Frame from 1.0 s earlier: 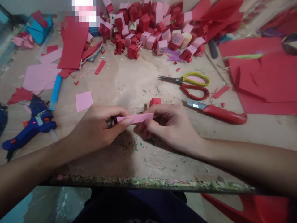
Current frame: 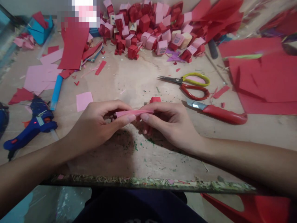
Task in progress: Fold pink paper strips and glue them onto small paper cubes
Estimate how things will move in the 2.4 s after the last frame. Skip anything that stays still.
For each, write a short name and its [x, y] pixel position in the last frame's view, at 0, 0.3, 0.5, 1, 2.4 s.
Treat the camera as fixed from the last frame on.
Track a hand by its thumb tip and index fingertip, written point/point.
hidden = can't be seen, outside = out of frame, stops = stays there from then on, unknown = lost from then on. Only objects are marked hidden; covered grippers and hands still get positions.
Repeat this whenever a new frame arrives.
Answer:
right hand: [138, 114]/[137, 118] [138, 114]/[136, 116] [140, 108]/[139, 115] [145, 105]/[141, 109] [138, 119]/[136, 116]

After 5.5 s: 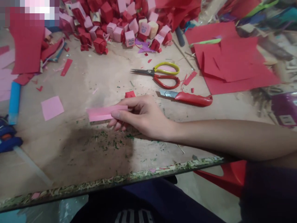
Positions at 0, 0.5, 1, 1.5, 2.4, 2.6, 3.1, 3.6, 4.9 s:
right hand: [107, 114]/[110, 120] [107, 114]/[110, 121] [108, 111]/[109, 119] [111, 107]/[103, 105] [108, 108]/[109, 119] [108, 109]/[108, 118] [108, 111]/[105, 118] [105, 111]/[105, 117] [109, 117]/[107, 121]

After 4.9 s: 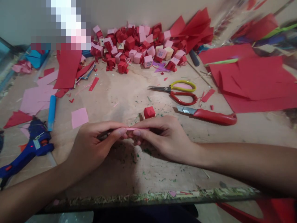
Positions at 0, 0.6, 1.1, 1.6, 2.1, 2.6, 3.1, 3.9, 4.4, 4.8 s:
pink paper strip: [130, 129] [130, 132] [128, 132] [130, 137] [131, 140] [130, 137] [129, 132] [126, 132] [128, 129] [128, 128]
left hand: [126, 128]/[132, 131] [129, 133]/[132, 135] [124, 129]/[126, 135] [129, 138]/[128, 145] [128, 141]/[126, 150] [128, 139]/[128, 145] [129, 136]/[132, 137] [128, 130]/[125, 146] [125, 128]/[128, 134] [126, 131]/[128, 128]
right hand: [132, 132]/[128, 135] [130, 132]/[131, 140] [131, 131]/[132, 143] [140, 138]/[131, 142] [140, 136]/[132, 145] [142, 137]/[132, 140] [135, 131]/[133, 134] [132, 130]/[128, 125] [133, 126]/[132, 129] [132, 127]/[130, 130]

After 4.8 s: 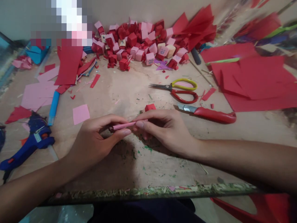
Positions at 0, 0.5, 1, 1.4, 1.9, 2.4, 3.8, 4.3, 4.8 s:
pink paper strip: [130, 125] [132, 127] [134, 130] [134, 130] [136, 135] [136, 135] [131, 133] stops
left hand: [128, 128]/[129, 125] [128, 129]/[130, 127] [130, 131]/[132, 131] [127, 132]/[134, 132] [134, 133]/[136, 136] [131, 131]/[131, 136] [130, 129]/[130, 133] [132, 139]/[137, 131] [129, 131]/[134, 129]
right hand: [134, 123]/[132, 127] [133, 127]/[134, 131] [135, 129]/[134, 135] [134, 129]/[134, 133] [132, 136]/[136, 140] [132, 137]/[130, 140] [134, 138]/[130, 139] [131, 137]/[133, 133] [131, 137]/[131, 133]

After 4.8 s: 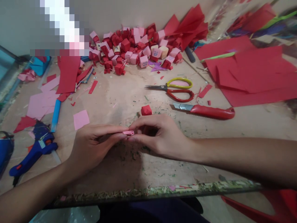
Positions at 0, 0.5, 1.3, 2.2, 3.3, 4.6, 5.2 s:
pink paper strip: [129, 133] [129, 135] [129, 136] [129, 131] [128, 128] stops
left hand: [126, 133]/[130, 130] [127, 136]/[132, 134] [126, 137]/[136, 139] [127, 135]/[129, 130] [121, 127]/[119, 122] [124, 127]/[126, 125] [123, 127]/[122, 125]
right hand: [127, 139]/[128, 135] [129, 135]/[128, 139] [129, 139]/[131, 142] [128, 131]/[125, 127] [131, 131]/[130, 130] [129, 127]/[133, 126] [130, 127]/[131, 125]

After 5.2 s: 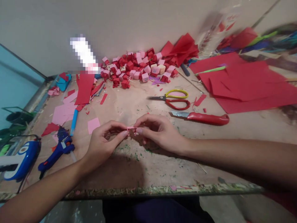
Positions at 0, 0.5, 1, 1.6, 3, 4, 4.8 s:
pink paper strip: [131, 129] [132, 129] [132, 133] [133, 133] [131, 138] [133, 143] [133, 140]
left hand: [129, 131]/[128, 129] [128, 132]/[128, 129] [133, 137]/[134, 133] [130, 138]/[134, 137] [132, 139]/[131, 138] [135, 144]/[133, 144] [132, 138]/[130, 139]
right hand: [134, 129]/[135, 129] [135, 129]/[131, 127] [132, 131]/[132, 133] [132, 133]/[133, 135] [133, 137]/[133, 139] [134, 143]/[134, 146] [133, 141]/[131, 136]

